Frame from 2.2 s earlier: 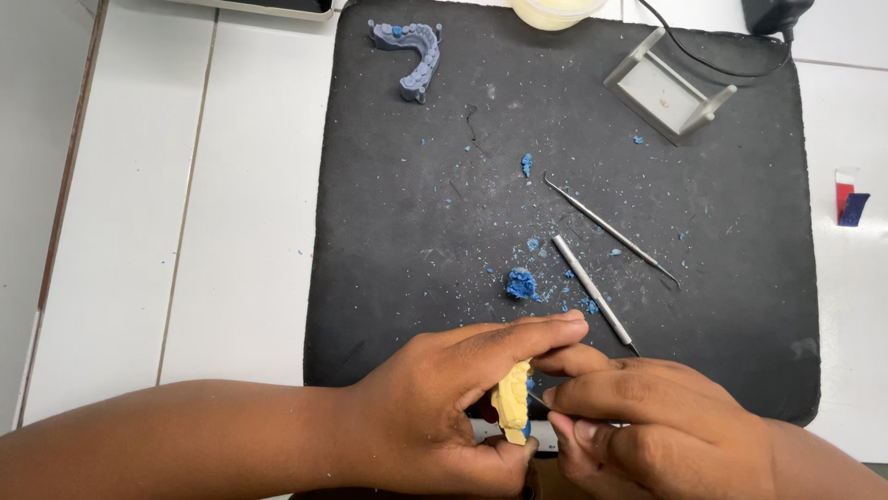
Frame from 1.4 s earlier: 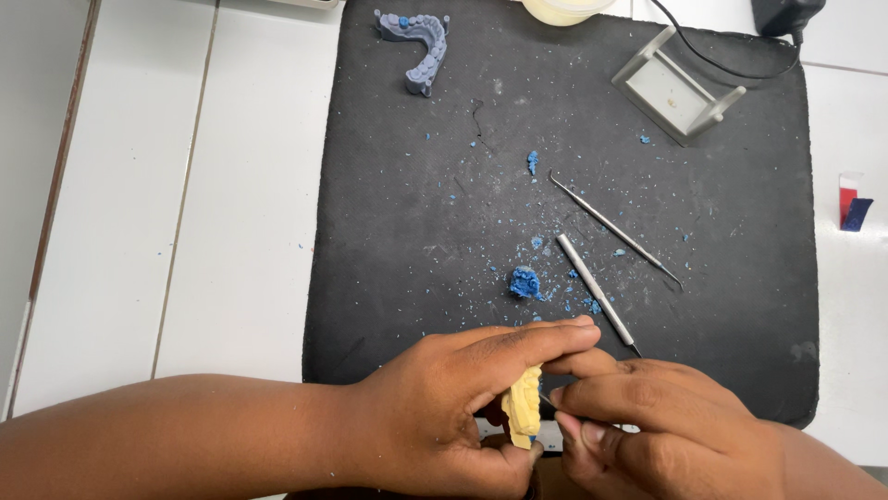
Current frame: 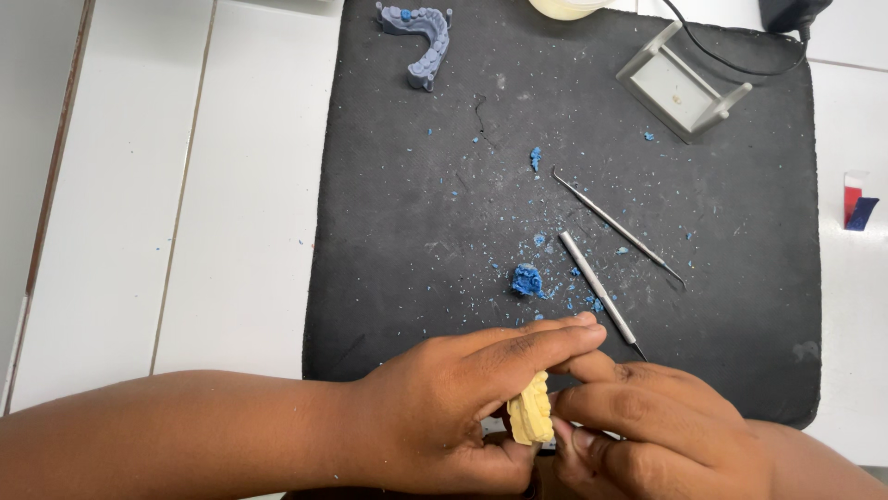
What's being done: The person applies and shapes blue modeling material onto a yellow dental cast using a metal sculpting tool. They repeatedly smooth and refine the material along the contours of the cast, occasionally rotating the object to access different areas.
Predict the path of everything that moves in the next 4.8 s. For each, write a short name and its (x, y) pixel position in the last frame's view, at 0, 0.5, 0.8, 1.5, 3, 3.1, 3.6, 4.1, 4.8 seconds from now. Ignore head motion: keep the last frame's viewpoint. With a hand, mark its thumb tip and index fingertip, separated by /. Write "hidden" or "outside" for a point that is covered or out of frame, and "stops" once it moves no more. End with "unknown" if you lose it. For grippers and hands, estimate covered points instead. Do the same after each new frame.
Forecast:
left hand: (532, 451)/(588, 325) (530, 449)/(586, 327) (531, 445)/(593, 327) (525, 458)/(591, 329) (534, 465)/(593, 333) (533, 462)/(593, 327) (526, 451)/(587, 326) (528, 443)/(590, 323) (532, 457)/(598, 340)
right hand: (554, 424)/(607, 449) (554, 430)/(608, 448) (567, 414)/(617, 426) (562, 429)/(613, 442) (560, 426)/(620, 450) (561, 431)/(617, 447) (554, 423)/(603, 435) (551, 421)/(608, 443) (554, 417)/(612, 438)

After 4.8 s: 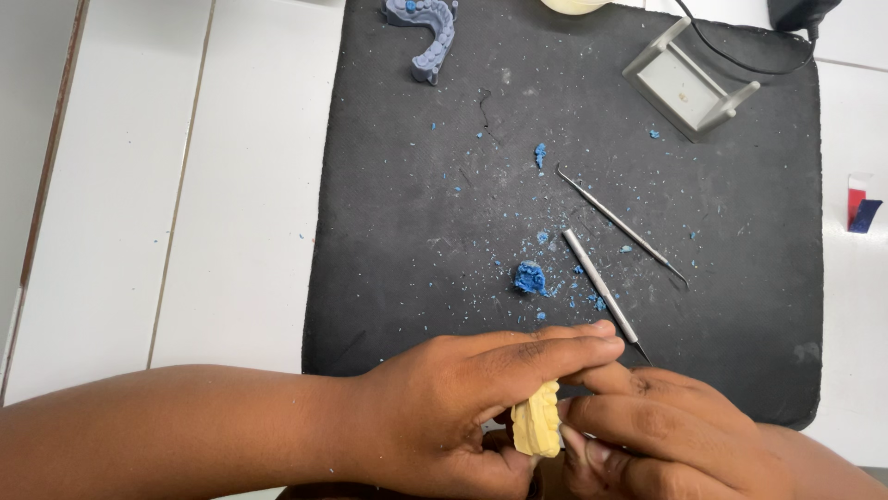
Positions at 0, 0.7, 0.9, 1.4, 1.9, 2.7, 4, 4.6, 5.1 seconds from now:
yellow dental cast with blue wax: (537, 419) (534, 420) (528, 409) (531, 411) (537, 378) (540, 363) (600, 437) (531, 375) (533, 385)
metal sculpting tool with flat blade: hidden hidden (555, 412) (564, 427) (856, 474) (695, 409) (778, 463) (746, 463) (641, 464)
left hand: (536, 461)/(605, 343) (540, 469)/(598, 348) (522, 471)/(592, 333) (529, 495)/(619, 352) (534, 447)/(586, 350) (567, 428)/(582, 338) (563, 494)/(594, 399) (545, 423)/(539, 333) (545, 406)/(523, 365)
right hand: (558, 420)/(617, 442) (576, 467)/(605, 467) (581, 449)/(622, 451) (611, 472)/(624, 467) (729, 419)/(754, 385) (598, 392)/(659, 382) (638, 457)/(728, 474) (712, 429)/(718, 401) (608, 430)/(628, 424)

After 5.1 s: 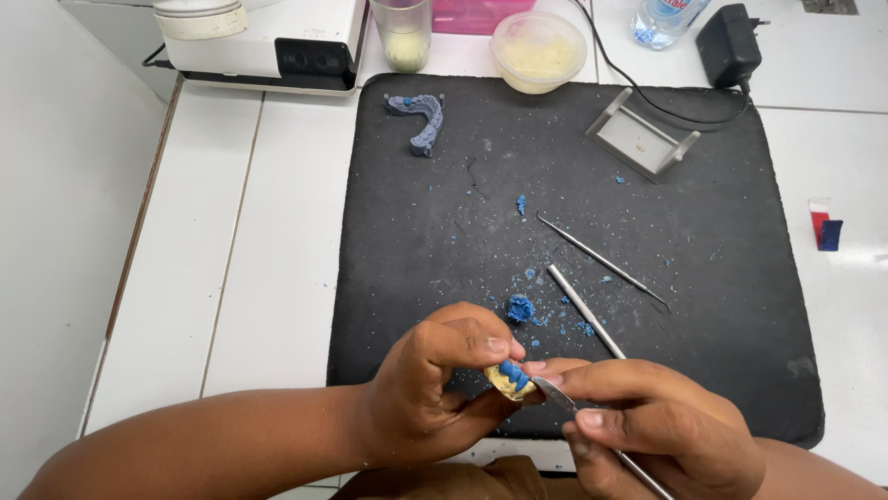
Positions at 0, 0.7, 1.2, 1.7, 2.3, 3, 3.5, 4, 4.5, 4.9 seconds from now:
yellow dental cast with blue wax: (511, 379) (512, 386) (512, 384) (510, 368) (489, 341) (514, 351) (521, 363) (526, 368) (535, 365) (544, 381)
metal sculpting tool with flat blade: (610, 444) (584, 443) (588, 445) (628, 442) (629, 411) (665, 406) (715, 379) (687, 381) (654, 395) (648, 409)
left hand: (529, 405)/(493, 354) (526, 396)/(496, 362) (522, 391)/(499, 360) (531, 435)/(504, 327) (486, 376)/(519, 290) (521, 407)/(527, 313) (489, 389)/(557, 311) (477, 356)/(566, 323) (504, 378)/(564, 324) (527, 426)/(563, 325)
right hand: (583, 420)/(593, 408) (561, 425)/(584, 440) (562, 420)/(573, 427) (596, 423)/(602, 416) (560, 352)/(574, 349) (602, 362)/(585, 347) (652, 341)/(632, 294) (640, 360)/(639, 319) (585, 372)/(603, 350) (582, 383)/(599, 368)

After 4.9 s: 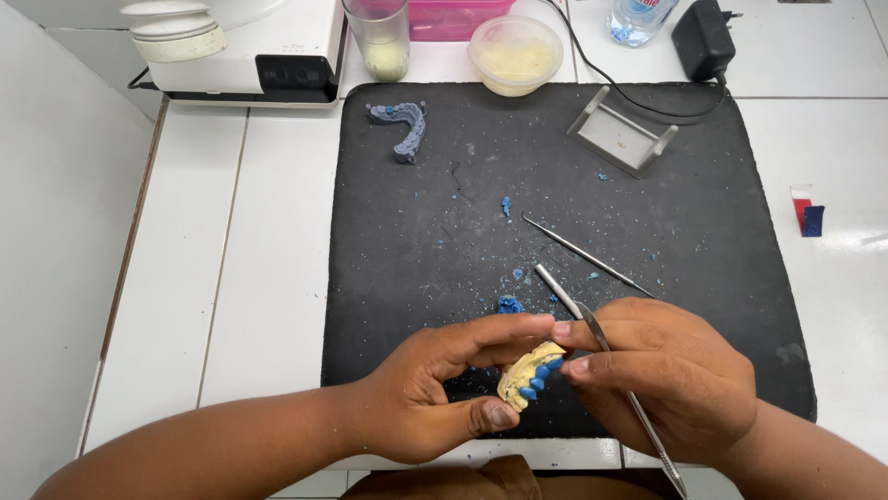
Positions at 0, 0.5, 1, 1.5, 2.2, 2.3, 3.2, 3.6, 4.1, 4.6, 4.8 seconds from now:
yellow dental cast with blue wax: (530, 375) (529, 377) (505, 369) (498, 379) (506, 391) (506, 392) (513, 397) (511, 397) (511, 399) stops
metal sculpting tool with flat blade: (631, 397) (622, 399) (648, 410) (633, 426) (619, 437) (614, 442) (624, 438) (617, 445) (618, 447) (618, 448) (624, 442)
left hand: (515, 420)/(547, 320) (517, 423)/(547, 328) (520, 412)/(501, 329) (520, 412)/(495, 347) (514, 404)/(507, 369) (512, 407)/(509, 369) (516, 408)/(518, 373) (513, 407)/(515, 373) (515, 411)/(516, 377) stops
right hand: (567, 375)/(581, 359) (552, 379)/(568, 360) (620, 383)/(616, 359) (573, 407)/(592, 403) (570, 412)/(590, 419) (569, 419)/(593, 427) (570, 411)/(598, 419) (567, 414)/(587, 418) (570, 414)/(591, 419) (568, 414)/(596, 419) (568, 413)/(600, 422)

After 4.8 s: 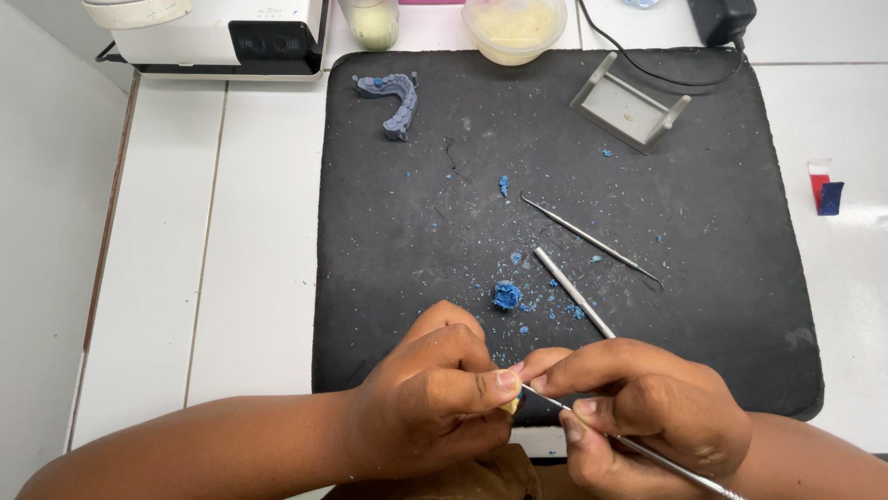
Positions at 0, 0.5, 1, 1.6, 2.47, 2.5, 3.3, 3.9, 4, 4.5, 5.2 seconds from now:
yellow dental cast with blue wax: (511, 403) (499, 373) (501, 378) stops
metal sculpting tool with flat blade: (629, 442) (655, 444) (577, 423) (565, 417) (561, 414) (561, 414) (562, 421) (565, 416) stops
left hand: (514, 399)/(517, 382) (509, 426)/(510, 321) (494, 417)/(538, 331) (496, 423)/(537, 334) (505, 428)/(534, 336) (506, 428)/(535, 335) (502, 427)/(534, 342) (501, 424)/(536, 342) (504, 425)/(535, 343) (506, 431)/(534, 345) (488, 418)/(532, 341)
right hand: (569, 410)/(603, 421) (598, 432)/(617, 421) (567, 433)/(609, 431) (553, 425)/(602, 436) (550, 425)/(601, 433) (550, 426)/(602, 432) (551, 427)/(602, 437) (551, 424)/(603, 434) (552, 425)/(605, 432) (553, 427)/(603, 437) (562, 439)/(610, 440)

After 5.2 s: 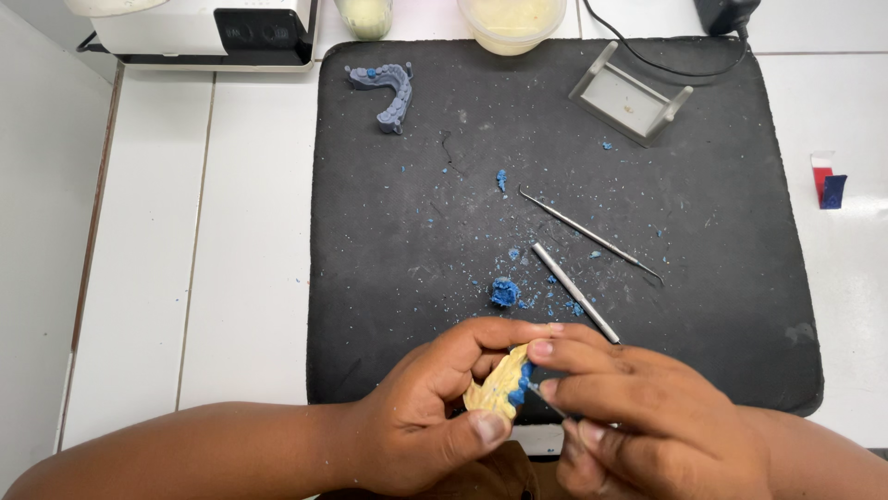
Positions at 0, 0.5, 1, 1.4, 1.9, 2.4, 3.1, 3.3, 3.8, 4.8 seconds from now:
yellow dental cast with blue wax: (501, 385) (489, 391) (484, 402) (485, 401) (484, 412) (485, 412) (490, 400) (490, 400) (487, 413) (487, 411)
metal sculpting tool with flat blade: (569, 419) (610, 450) (562, 434) (559, 433) (560, 448) (556, 455) (562, 438) (563, 434) (559, 451) (554, 440)
left hand: (487, 421)/(531, 341) (473, 392)/(532, 390) (474, 401)/(525, 406) (476, 400)/(528, 406) (475, 417)/(527, 413) (475, 422)/(530, 414) (475, 396)/(531, 402) (473, 393)/(533, 401) (489, 424)/(527, 406) (494, 429)/(525, 402)
right hand: (562, 442)/(613, 445) (566, 436)/(589, 423) (571, 451)/(568, 444) (555, 459)/(560, 452) (552, 446)/(590, 460) (549, 453)/(602, 469) (556, 461)/(565, 458) (567, 450)/(574, 448) (568, 428)/(622, 452) (555, 420)/(600, 447)

